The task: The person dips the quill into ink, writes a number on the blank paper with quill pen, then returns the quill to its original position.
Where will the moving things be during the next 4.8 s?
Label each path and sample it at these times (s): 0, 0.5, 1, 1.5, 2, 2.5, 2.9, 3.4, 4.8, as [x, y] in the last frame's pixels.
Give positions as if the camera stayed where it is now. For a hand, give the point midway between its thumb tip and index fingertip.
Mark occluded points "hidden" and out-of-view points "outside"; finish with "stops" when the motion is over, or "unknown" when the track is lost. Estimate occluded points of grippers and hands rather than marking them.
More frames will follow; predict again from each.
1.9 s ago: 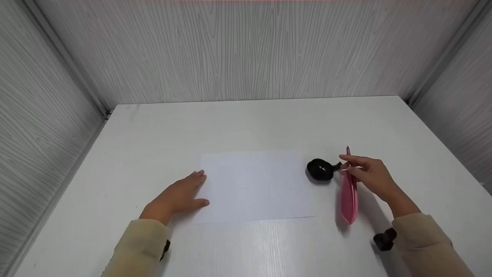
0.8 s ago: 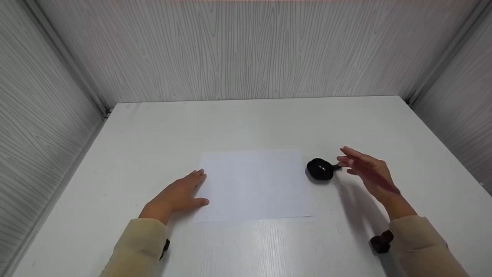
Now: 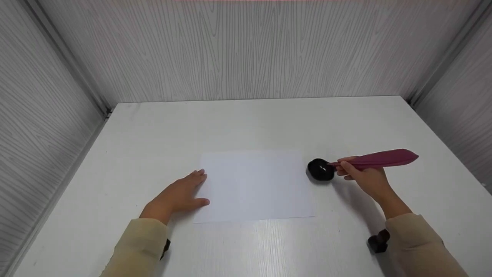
pink feather quill pen: [374, 160] [367, 160] [368, 159] [368, 152] [346, 145] [328, 143] [315, 145] [309, 147] [300, 154]
right hand: [336, 158] [333, 164] [334, 161] [331, 150] [313, 143] [297, 143] [288, 148] [284, 152] [276, 162]

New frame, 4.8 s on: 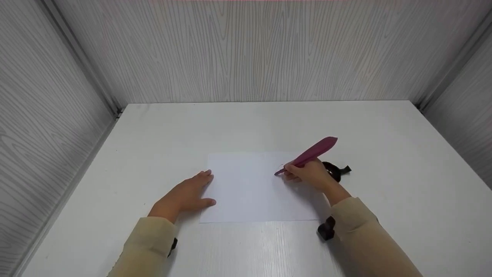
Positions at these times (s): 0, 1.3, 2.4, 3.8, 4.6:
pink feather quill pen: [307, 156] [306, 166] [315, 169] [325, 165] [325, 161]
right hand: [282, 164] [282, 177] [290, 183] [301, 178] [301, 171]

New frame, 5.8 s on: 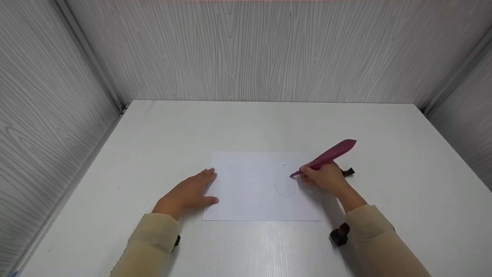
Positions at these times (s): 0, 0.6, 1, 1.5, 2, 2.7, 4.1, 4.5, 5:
pink feather quill pen: [324, 158] [320, 158] [317, 159] [315, 160] [311, 162] [314, 159] [353, 153] [368, 157] [387, 164]
right hand: [298, 167] [293, 166] [290, 166] [288, 168] [285, 170] [284, 167] [320, 151] [334, 154] [350, 159]

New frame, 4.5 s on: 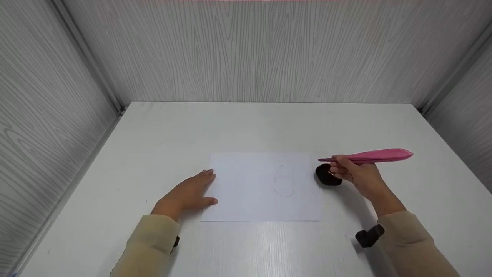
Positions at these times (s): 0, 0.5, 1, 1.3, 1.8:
pink feather quill pen: [366, 157] [385, 164] [395, 167] [394, 167] [373, 184]
right hand: [332, 154] [348, 159] [357, 162] [355, 163] [352, 173]

